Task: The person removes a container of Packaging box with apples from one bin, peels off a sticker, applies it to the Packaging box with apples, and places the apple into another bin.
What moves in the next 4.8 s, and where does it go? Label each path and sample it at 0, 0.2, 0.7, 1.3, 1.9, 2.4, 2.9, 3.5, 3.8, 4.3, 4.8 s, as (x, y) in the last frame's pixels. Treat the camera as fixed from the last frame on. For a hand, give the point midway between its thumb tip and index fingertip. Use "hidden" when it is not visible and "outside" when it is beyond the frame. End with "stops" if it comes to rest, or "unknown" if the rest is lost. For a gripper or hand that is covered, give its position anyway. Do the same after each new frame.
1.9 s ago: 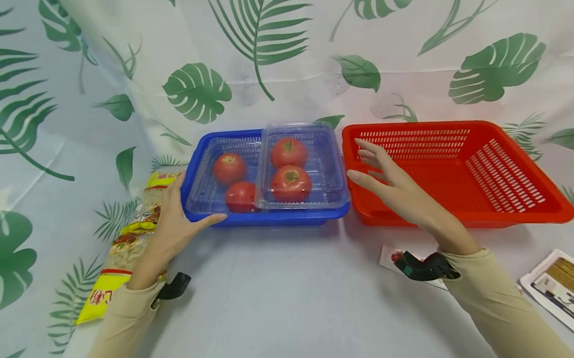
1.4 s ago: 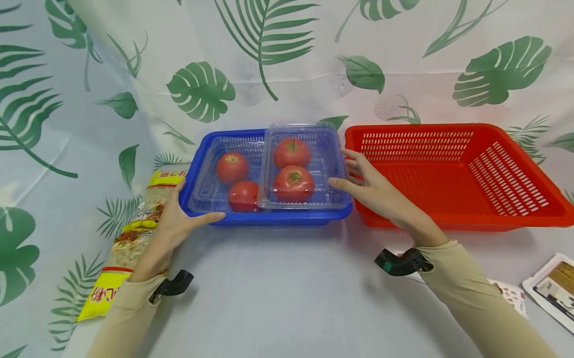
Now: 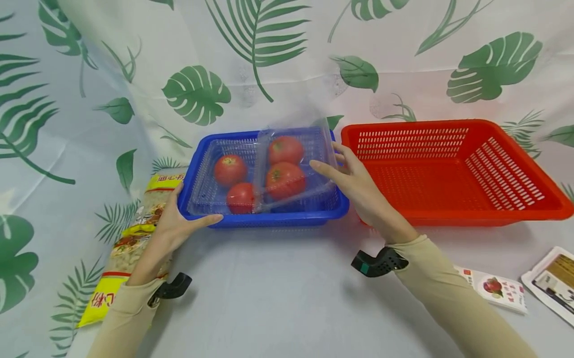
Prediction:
clear plastic box with two red fruits: (294, 161) (292, 159) (297, 157) (294, 191) (310, 262) (314, 300) (311, 297) (308, 286) (308, 282) (305, 275) (304, 276)
right hand: (331, 152) (326, 149) (333, 152) (363, 157) (375, 215) (358, 244) unknown

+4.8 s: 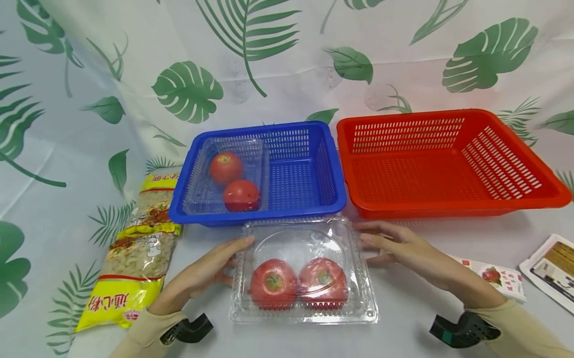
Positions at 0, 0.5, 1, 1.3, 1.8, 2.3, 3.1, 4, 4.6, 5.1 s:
white strip of fruit stickers: (475, 271) (475, 271) (444, 266) (444, 269) (443, 277) (362, 217) (298, 182) (304, 198) (292, 209) (289, 229)
apple label sticker: (400, 254) (400, 254) (405, 251) (404, 253) (403, 250) (351, 179) (309, 140) (314, 161) (301, 174) (303, 191)
left hand: (265, 241) (263, 240) (262, 240) (262, 241) (263, 241) (261, 240) (307, 221) (307, 198) (305, 198) (309, 206)
right hand: (370, 234) (437, 251) (451, 260) (449, 263) (454, 274) (391, 216) (316, 184) (330, 185) (343, 169) (313, 206)

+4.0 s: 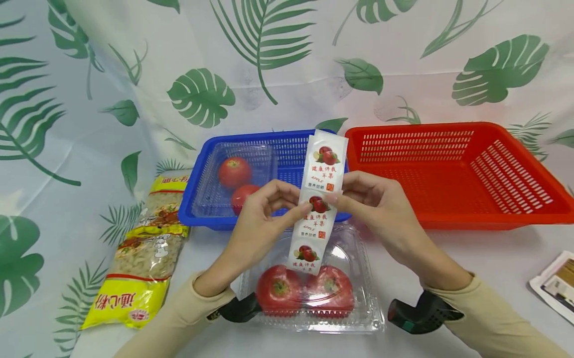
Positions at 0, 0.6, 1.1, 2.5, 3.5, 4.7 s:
white strip of fruit stickers: (317, 203) (306, 214) (306, 233) (210, 270) (215, 290) (215, 294)
apple label sticker: (325, 167) (313, 180) (317, 196) (324, 201) (320, 213) (301, 204)
left hand: (316, 204) (313, 204) (318, 212) (216, 254) (229, 269) (290, 238)
right hand: (338, 192) (352, 176) (322, 212) (351, 197) (345, 207) (324, 199)

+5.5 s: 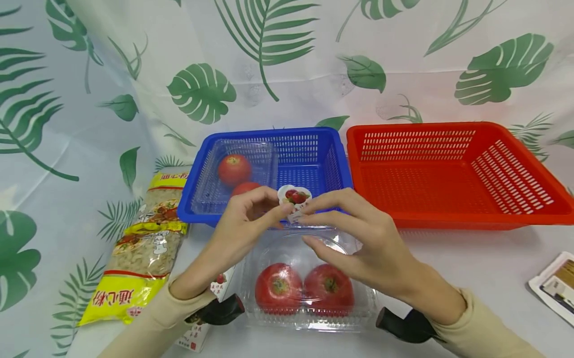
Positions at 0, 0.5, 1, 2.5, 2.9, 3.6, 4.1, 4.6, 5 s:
apple label sticker: (295, 201) (303, 228) (305, 256) (302, 261) stops
left hand: (301, 210) (306, 231) (308, 255) (305, 265) (303, 259) (298, 244) (307, 252) (302, 259) (302, 269)
right hand: (313, 229) (320, 225) (315, 253) (312, 256) (308, 249) (312, 239) (317, 248) (321, 258) (321, 269)

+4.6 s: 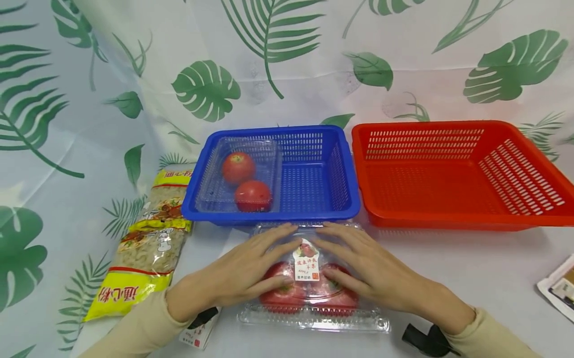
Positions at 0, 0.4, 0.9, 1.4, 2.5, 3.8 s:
clear plastic box with two red fruits: (312, 277) (312, 277) (312, 277) (312, 277) (311, 278) (325, 302)
apple label sticker: (307, 262) (307, 262) (307, 262) (307, 262) (305, 261) (321, 315)
left hand: (307, 258) (306, 269) (302, 284) (298, 277) (272, 246) (299, 247)
right hand: (326, 258) (325, 268) (329, 286) (362, 256) (378, 248) (359, 270)

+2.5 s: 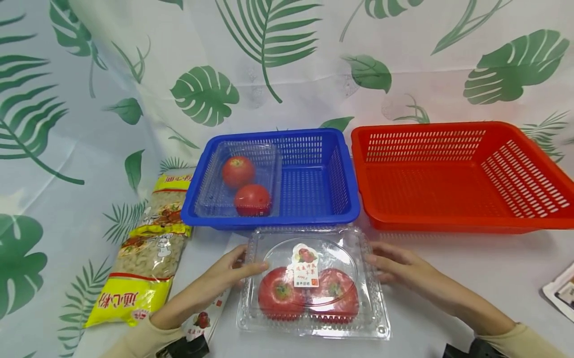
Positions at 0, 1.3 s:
clear plastic box with two red fruits: (311, 282) (325, 307)
apple label sticker: (305, 266) (321, 321)
left hand: (272, 250) (297, 252)
right hand: (379, 251) (359, 275)

